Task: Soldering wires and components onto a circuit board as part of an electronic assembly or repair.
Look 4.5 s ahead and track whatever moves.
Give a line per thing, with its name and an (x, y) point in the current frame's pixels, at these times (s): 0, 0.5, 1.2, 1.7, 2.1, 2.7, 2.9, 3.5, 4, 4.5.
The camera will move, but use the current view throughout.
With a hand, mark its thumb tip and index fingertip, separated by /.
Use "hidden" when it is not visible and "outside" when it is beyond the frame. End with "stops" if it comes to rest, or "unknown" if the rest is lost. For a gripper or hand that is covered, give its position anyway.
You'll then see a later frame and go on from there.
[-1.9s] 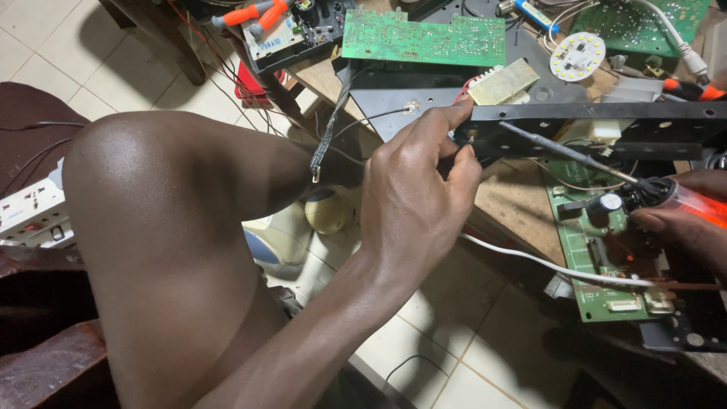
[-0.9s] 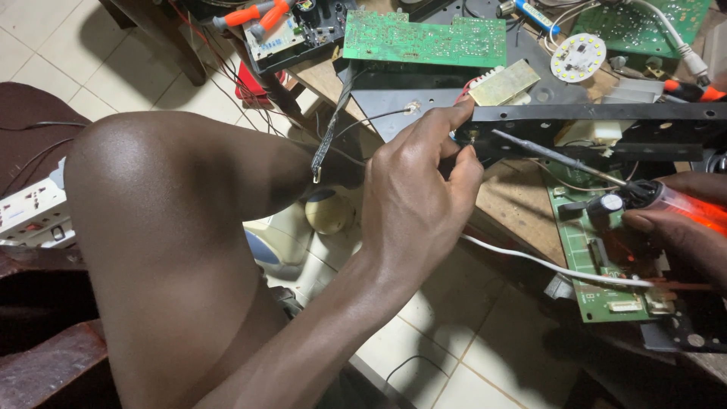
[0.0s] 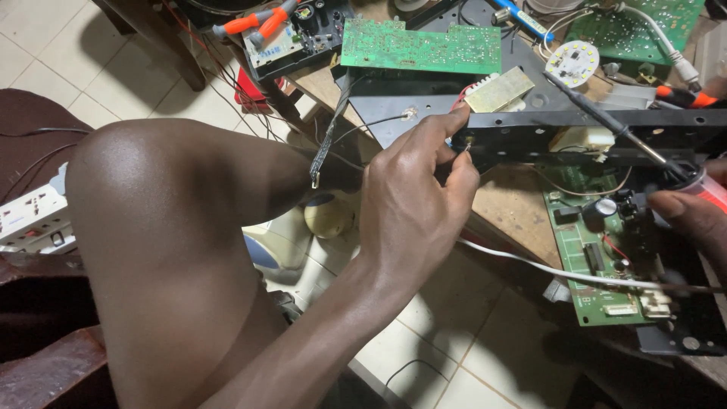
soldering iron with glowing red handle: (685, 176) (672, 183) (632, 206) (622, 204) (619, 205) (635, 206) (674, 182) (706, 105) (714, 99) outside
left hand: (459, 162)/(458, 115) (460, 160)/(458, 113) (460, 161)/(457, 113) (460, 161)/(457, 114) (459, 162)/(456, 114) (466, 166)/(464, 114) (462, 171)/(465, 111) (458, 162)/(463, 109) (448, 155)/(469, 102) (475, 129)/(481, 100)
right hand: (657, 190)/(632, 231) (642, 203)/(627, 231) (619, 225)/(616, 261) (614, 234)/(612, 247) (610, 232)/(612, 248) (623, 238)/(615, 240) (644, 205)/(612, 227) (640, 142)/(681, 80) (640, 132)/(673, 99) (653, 126)/(655, 114)

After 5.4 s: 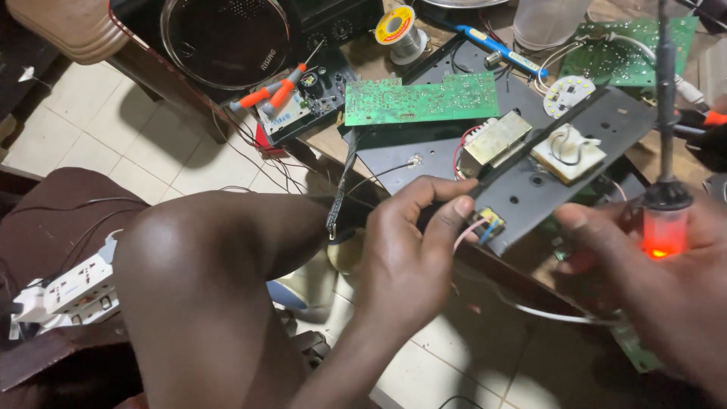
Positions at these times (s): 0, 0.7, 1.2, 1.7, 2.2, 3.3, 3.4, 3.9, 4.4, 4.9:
soldering iron with glowing red handle: (667, 198) (691, 214) (693, 224) (686, 241) (689, 250) (690, 232) (692, 231) (698, 231) stops
long black metal panel with wired connectors: (570, 161) (598, 162) (602, 160) (607, 159) (613, 162) (616, 163) (624, 167) (625, 160) stops
left hand: (456, 210)/(471, 194) (494, 249)/(498, 240) (496, 249)/(498, 241) (494, 251)/(495, 242) (494, 250)/(493, 237) (475, 232)/(484, 208) (473, 233)/(485, 210) (481, 242)/(486, 215) (481, 245)/(488, 222) (481, 248)/(491, 222)
right hand: (575, 222)/(587, 226) (584, 221)/(617, 248) (587, 225)/(623, 241) (585, 235)/(632, 253) (584, 243)/(605, 243) (573, 255)/(593, 270) (566, 264)/(599, 280) (577, 261)/(635, 267) (581, 262)/(639, 268) (583, 263)/(642, 280)

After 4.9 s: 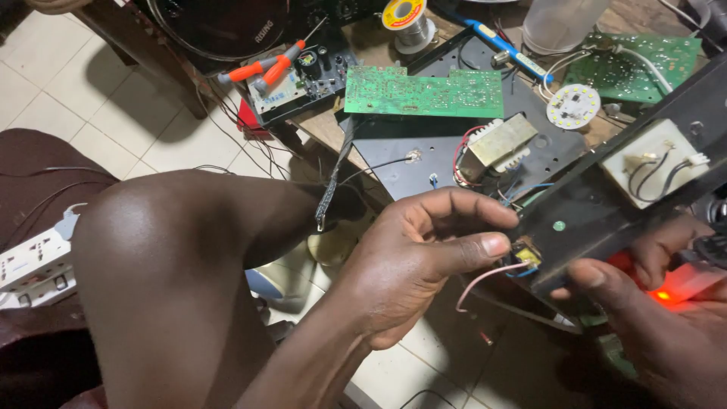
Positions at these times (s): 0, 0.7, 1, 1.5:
soldering iron with glowing red handle: (707, 256) (705, 255) (701, 254) (677, 206)
long black metal panel with wired connectors: (645, 174) (638, 178) (633, 178) (608, 169)
left hand: (497, 252)/(507, 226) (494, 249)/(505, 225) (492, 248)/(501, 225) (306, 197)/(305, 171)
right hand: (588, 272)/(645, 294) (575, 270)/(637, 296) (573, 270)/(628, 291) (578, 232)/(619, 247)

